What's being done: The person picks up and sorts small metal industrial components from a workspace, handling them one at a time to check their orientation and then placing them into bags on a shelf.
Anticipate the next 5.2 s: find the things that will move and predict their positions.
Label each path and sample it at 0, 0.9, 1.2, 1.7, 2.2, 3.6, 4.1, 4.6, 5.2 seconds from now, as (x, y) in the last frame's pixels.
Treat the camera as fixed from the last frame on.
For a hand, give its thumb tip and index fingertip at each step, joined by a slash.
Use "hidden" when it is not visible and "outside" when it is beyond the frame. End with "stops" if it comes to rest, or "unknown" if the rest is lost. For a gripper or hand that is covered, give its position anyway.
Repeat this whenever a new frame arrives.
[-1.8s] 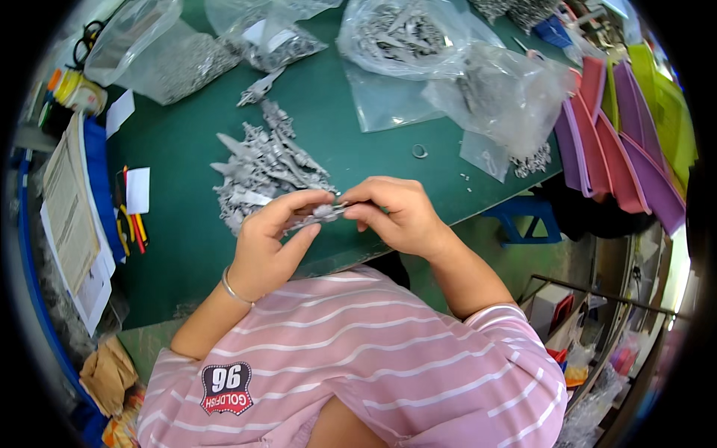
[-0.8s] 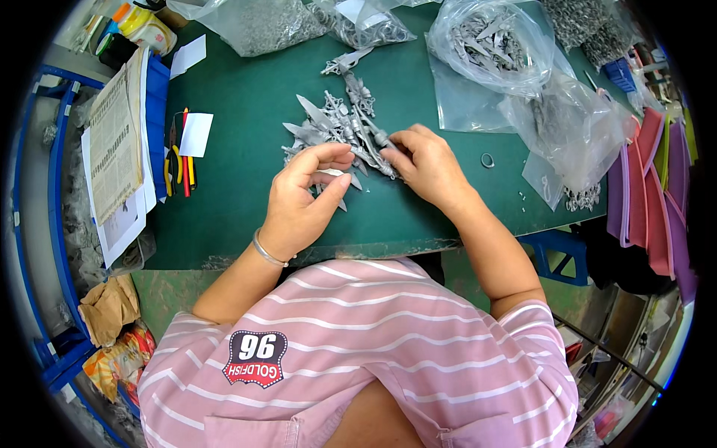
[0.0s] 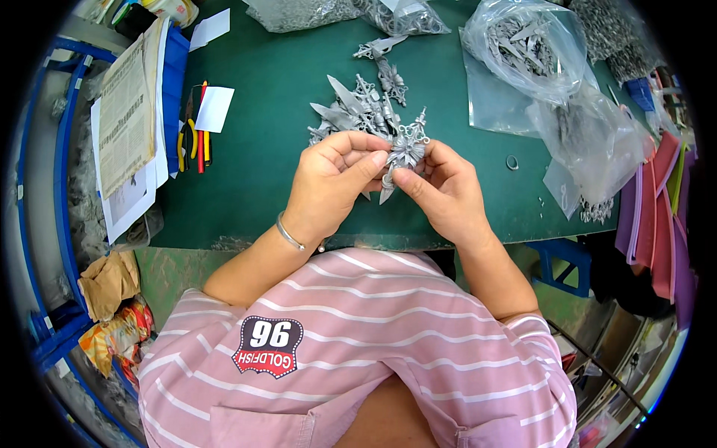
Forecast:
gray metal dagger-shaped piece: (404, 152) (405, 166) (374, 156) (364, 163) hidden hidden hidden hidden hidden
gray metal dagger-shaped piece: hidden hidden (389, 116) (407, 126) (407, 104) (389, 151) (376, 139) (299, 115) (321, 126)
gray metal dagger-shaped piece: hidden hidden (421, 154) (421, 154) (421, 154) (421, 154) (421, 154) (434, 139) (378, 143)
left hand: (382, 153)/(387, 144) (394, 172)/(391, 149) (353, 143)/(353, 139) (346, 144)/(346, 122) (363, 151)/(360, 130) (371, 153)/(378, 132) (362, 141)/(387, 133) (332, 156)/(336, 123) (364, 148)/(347, 133)
right hand: (398, 172)/(399, 160) (409, 176)/(408, 156) (437, 140)/(435, 136) (435, 141)/(441, 133) (426, 133)/(421, 125) (425, 153)/(424, 143) (412, 188)/(394, 184) (431, 143)/(435, 136) (407, 178)/(407, 154)

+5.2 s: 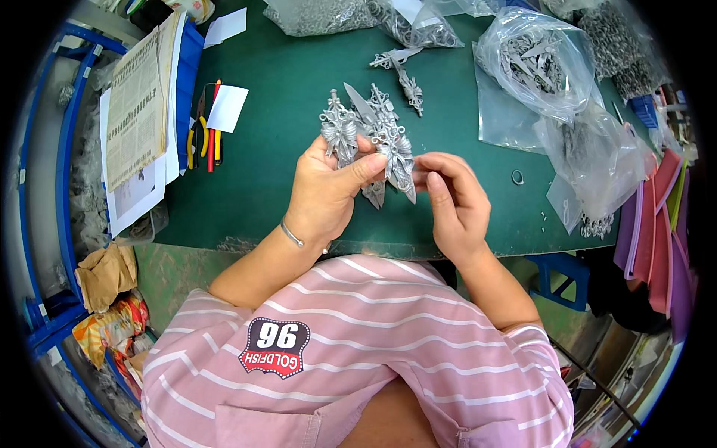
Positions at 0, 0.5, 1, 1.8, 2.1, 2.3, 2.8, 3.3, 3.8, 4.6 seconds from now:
gray metal dagger-shaped piece: (339, 134) (362, 173) (363, 152) (327, 143) (335, 146) (332, 145) (338, 142) (339, 144) (347, 161) (309, 143)
gray metal dagger-shaped piece: (394, 155) (421, 187) (394, 151) (331, 141) (337, 144) (335, 143) (343, 140) (343, 142) (355, 153) (310, 139)
gray metal dagger-shaped piece: (411, 90) (411, 90) (411, 90) (408, 122) (411, 122) (424, 124) (398, 150) (410, 154) (426, 184) (340, 131)
left hand: (379, 159)/(363, 142) (398, 197)/(386, 179) (341, 129)/(374, 132) (346, 138)/(353, 145) (360, 148)/(358, 147) (360, 151)/(355, 147) (387, 157)/(365, 139) (385, 163)/(366, 142) (395, 181)/(378, 152) (340, 145)/(329, 134)
right hand: (417, 190)/(419, 166) (412, 192)/(415, 186) (420, 182)/(431, 182) (432, 131)/(429, 123) (419, 142)/(423, 129) (431, 135)/(428, 118) (411, 176)/(404, 168) (395, 197)/(398, 188) (420, 181)/(415, 173) (411, 62)/(398, 46)

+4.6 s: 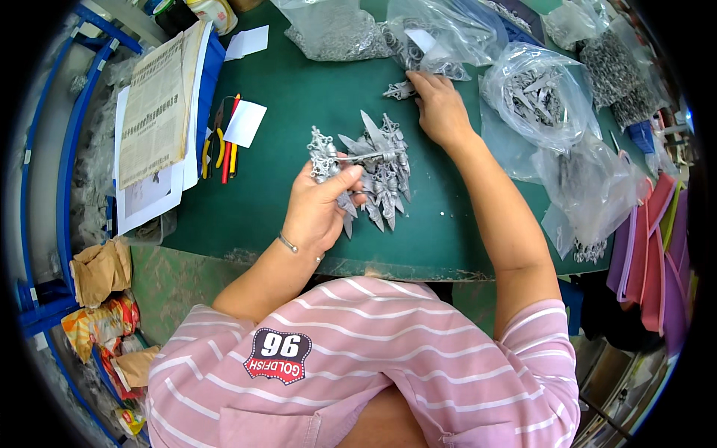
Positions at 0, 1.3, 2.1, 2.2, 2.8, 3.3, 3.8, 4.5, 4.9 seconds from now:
gray metal dagger-shaped piece: (325, 165) (340, 165) (368, 190) (375, 196) (362, 188) (365, 193) (428, 196) hidden hidden
gray metal dagger-shaped piece: (327, 161) (349, 163) (374, 178) (380, 181) (363, 173) (367, 176) (428, 196) hidden hidden
gray metal dagger-shaped piece: (356, 157) (364, 163) (389, 171) (394, 175) (383, 193) (385, 197) (433, 196) hidden hidden
gray metal dagger-shaped piece: (403, 90) (450, 195) (399, 193) (403, 200) (423, 216) (420, 210) (437, 196) hidden hidden
left hand: (354, 169)/(343, 158) (356, 179)/(367, 154) (410, 211)/(395, 167) (413, 214)/(399, 170) (400, 218)/(384, 168) (409, 223)/(391, 175) (414, 191)/(433, 164) (339, 165)/(332, 142) (351, 179)/(347, 154)
right hand: (421, 94)/(411, 78) (446, 207)/(444, 200) (394, 220)/(406, 201) (391, 221)/(405, 203) (420, 210)/(432, 208) (418, 215)/(427, 213) (394, 217)/(425, 153) (468, 117)/(466, 115) (408, 170)/(417, 162)

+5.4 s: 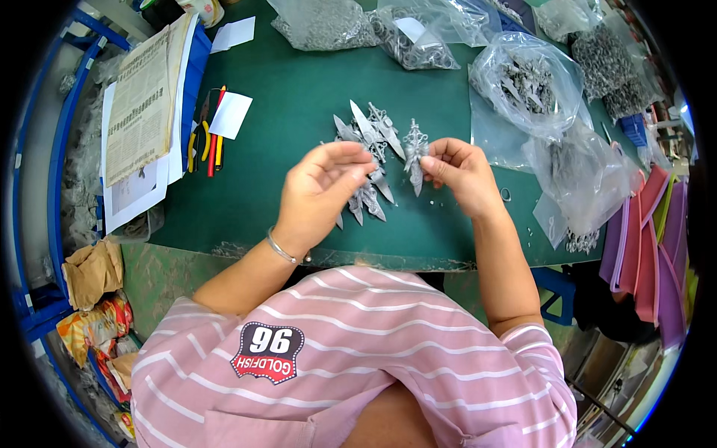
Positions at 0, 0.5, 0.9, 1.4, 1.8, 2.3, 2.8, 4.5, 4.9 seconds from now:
gray metal dagger-shaped piece: (416, 153) (367, 165) (354, 150) (398, 186) (356, 176) (317, 186) (334, 178) (350, 195) (348, 198)
gray metal dagger-shaped piece: hidden hidden hidden hidden hidden (374, 123) (378, 165) (407, 199) (403, 202)
left hand: (360, 173)/(360, 148) (312, 128)/(387, 137) (331, 136)/(367, 129) (384, 189)/(404, 154) (343, 153)/(365, 137) (329, 159)/(342, 156) (358, 165)/(366, 157) (383, 199)/(386, 193) (381, 199)/(385, 190)
right hand: (421, 160)/(421, 158) (366, 158)/(352, 128) (400, 166)/(397, 162) (390, 193)/(396, 186) (384, 205)/(389, 199) (377, 134)/(386, 125) (406, 188)/(414, 167) (402, 201)/(410, 193) (406, 197)/(417, 192)

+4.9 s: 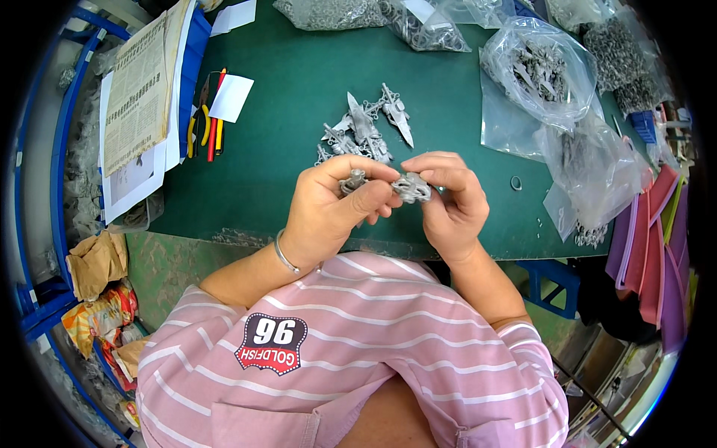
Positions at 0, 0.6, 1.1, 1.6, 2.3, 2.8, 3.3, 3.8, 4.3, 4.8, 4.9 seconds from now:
gray metal dagger-shaped piece: (353, 183) (349, 180) (324, 168) (331, 163) (336, 165) (340, 169) (332, 156) (298, 149) (332, 155) (336, 160) (328, 155)
gray metal dagger-shaped piece: (411, 188) (395, 158) (344, 159) (357, 159) (358, 160) (364, 165) (348, 152) (313, 148) (342, 152) (348, 158) (341, 153)
gray metal dagger-shaped piece: (395, 112) (395, 112) (401, 109) (409, 183) (406, 183) (394, 175) (388, 156) (323, 146) (352, 152) (359, 156) (351, 151)
gray metal dagger-shaped piece: hidden hidden hidden hidden hidden hidden hidden hidden (381, 151) (431, 144) (428, 157)
left hand: (388, 184)/(392, 175) (358, 139)/(372, 139) (349, 152)/(346, 135) (378, 174)/(361, 143) (377, 178)/(362, 144) (384, 178)/(361, 141) (358, 143)/(351, 127) (329, 146)/(321, 129) (362, 161)/(356, 140) (377, 168)/(353, 141) (366, 160)/(345, 137)
right hand: (414, 182)/(426, 177) (434, 180)/(440, 165) (414, 127)/(427, 126) (401, 189)/(396, 175) (400, 189)/(404, 175) (410, 185)/(411, 170) (426, 169)/(427, 151) (365, 143)/(384, 132) (403, 149)/(404, 136) (413, 161)/(416, 148) (414, 167)/(422, 153)

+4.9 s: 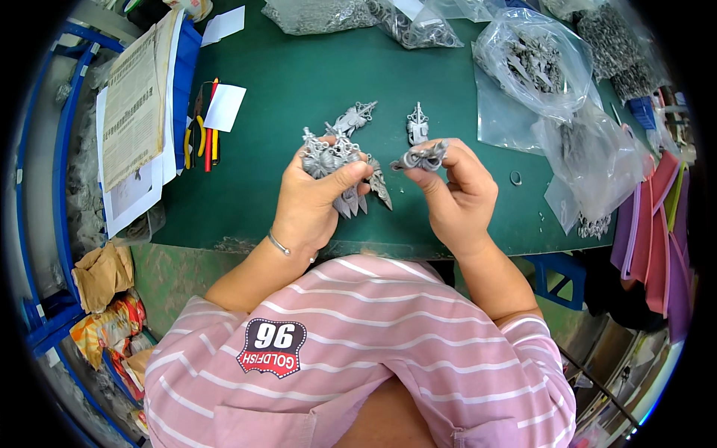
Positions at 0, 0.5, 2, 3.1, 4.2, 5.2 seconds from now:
gray metal dagger-shaped piece: (323, 160) (338, 165) (353, 169) (337, 165) (323, 167) (300, 158)
gray metal dagger-shaped piece: (335, 158) (351, 165) (371, 173) (350, 167) (335, 167) (312, 158)
gray metal dagger-shaped piece: (345, 156) (363, 164) (388, 170) (363, 166) (348, 167) (321, 158)
gray metal dagger-shaped piece: (422, 158) (398, 172) (417, 196) (439, 176) (466, 192) hidden
left hand: (360, 164)/(339, 140) (375, 173)/(354, 144) (402, 187)/(379, 149) (380, 175)/(356, 145) (354, 177)/(336, 151) (336, 164)/(320, 140)
right hand: (409, 168)/(416, 154) (413, 180)/(408, 162) (430, 207)/(443, 178) (453, 181)/(453, 159) (472, 199)/(495, 196) (483, 51)/(482, 50)

